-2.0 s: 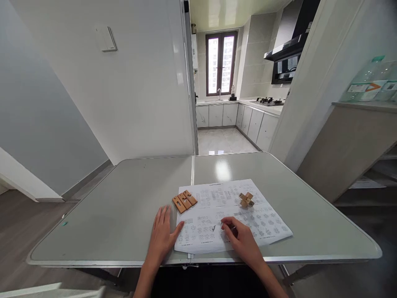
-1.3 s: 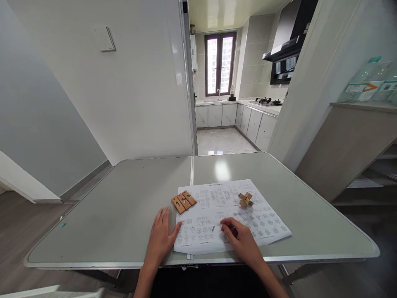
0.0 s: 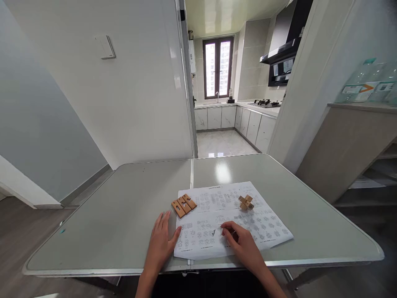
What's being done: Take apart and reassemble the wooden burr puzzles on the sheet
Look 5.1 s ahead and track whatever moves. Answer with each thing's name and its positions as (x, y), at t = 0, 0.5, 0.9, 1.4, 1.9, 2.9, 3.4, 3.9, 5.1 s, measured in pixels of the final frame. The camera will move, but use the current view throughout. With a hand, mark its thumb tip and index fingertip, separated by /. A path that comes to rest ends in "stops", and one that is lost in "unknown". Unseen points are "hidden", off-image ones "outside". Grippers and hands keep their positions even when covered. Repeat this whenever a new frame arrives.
right hand: (223, 229)/(221, 231) (223, 229)/(221, 231) (223, 229)/(221, 231) (223, 229)/(221, 231) (224, 229)/(221, 231) (231, 225)/(226, 219) (234, 224)/(234, 211) (233, 223)/(235, 211) (234, 220)/(239, 204)

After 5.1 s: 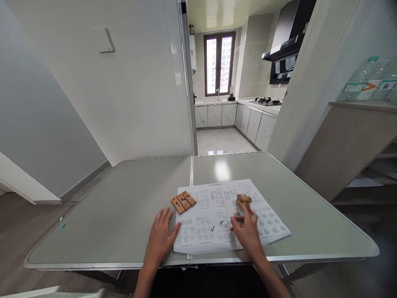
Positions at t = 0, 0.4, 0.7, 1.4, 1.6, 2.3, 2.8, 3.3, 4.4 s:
light wooden burr puzzle: (243, 201) (238, 203) (232, 206) (203, 220) (201, 223) (205, 230) (204, 231) (203, 232) (192, 223)
left hand: (178, 223)/(174, 211) (178, 223)/(174, 211) (177, 222)/(173, 212) (205, 226)/(203, 211) (204, 226)/(205, 214) (207, 233)/(209, 221) (205, 229)/(211, 229) (199, 225)/(211, 229) (187, 219)/(191, 227)
right hand: (233, 217)/(238, 201) (233, 216)/(237, 203) (233, 214)/(234, 206) (213, 234)/(208, 223) (212, 236)/(206, 226) (213, 233)/(210, 232) (214, 234)/(208, 232) (212, 232)/(207, 228) (213, 229)/(209, 226)

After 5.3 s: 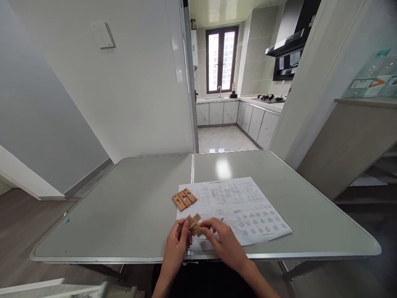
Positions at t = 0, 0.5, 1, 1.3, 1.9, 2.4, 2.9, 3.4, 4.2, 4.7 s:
light wooden burr puzzle: (194, 223) (198, 226) (199, 223) (199, 225) (199, 224) (204, 224) (187, 221) (185, 216) (181, 213) (182, 213)
left hand: (190, 221)/(193, 226) (191, 226)/(194, 219) (191, 225)/(191, 233) (192, 224)/(190, 230) (194, 223)/(190, 223) (207, 230)/(209, 217) (189, 222)/(189, 217) (188, 216)/(183, 205) (184, 218)/(174, 203) (172, 214)/(168, 207)
right hand: (204, 229)/(200, 227) (202, 231)/(203, 236) (212, 218)/(209, 218) (210, 220)/(206, 219) (211, 221)/(205, 217) (212, 221)/(207, 217) stops

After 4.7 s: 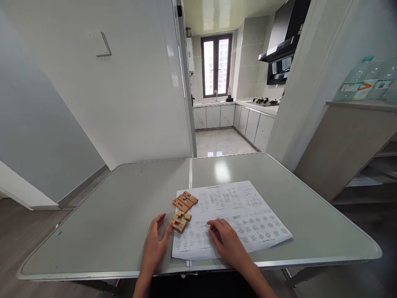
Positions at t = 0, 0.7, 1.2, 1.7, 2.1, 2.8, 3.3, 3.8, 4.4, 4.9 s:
left hand: (170, 223)/(165, 215) (169, 223)/(165, 216) (169, 224)/(165, 216) (170, 223)/(167, 217) (170, 223)/(167, 217) (170, 223)/(167, 217) (170, 224)/(167, 217) (171, 224)/(168, 217) (186, 212)/(177, 199) (193, 204)/(186, 191)

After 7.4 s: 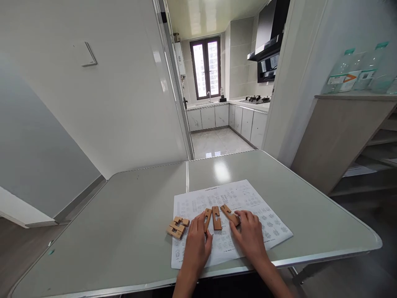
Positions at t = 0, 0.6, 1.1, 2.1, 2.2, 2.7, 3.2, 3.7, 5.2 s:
flat notched wooden piece: (230, 215) (228, 215) (228, 215) (213, 220) (213, 220) (210, 222) (211, 223) (213, 223) (218, 224)
left hand: (205, 231)/(208, 211) (206, 226)/(207, 213) (203, 224)/(205, 212) (203, 222)/(203, 214) (203, 222)/(203, 215) (203, 222)/(201, 212) (203, 224)/(203, 212) (207, 226)/(207, 213) (211, 231)/(211, 213)
right hand: (233, 221)/(233, 214) (234, 221)/(233, 221) (233, 216)/(233, 220) (222, 222)/(218, 225) (221, 222)/(219, 227) (217, 227)/(215, 234) (217, 227)/(215, 235) (219, 225)/(219, 235) (222, 225)/(218, 233)

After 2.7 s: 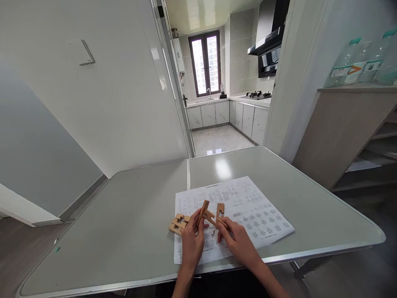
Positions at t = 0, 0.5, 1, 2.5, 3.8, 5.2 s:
flat wooden piece with slot: (202, 212) (203, 212) (205, 214) (211, 215) (215, 221) (217, 221)
left hand: (204, 218)/(202, 208) (204, 220)/(204, 209) (208, 222)/(208, 210) (213, 227)/(212, 209) (217, 232)/(219, 215) (215, 229)/(219, 216)

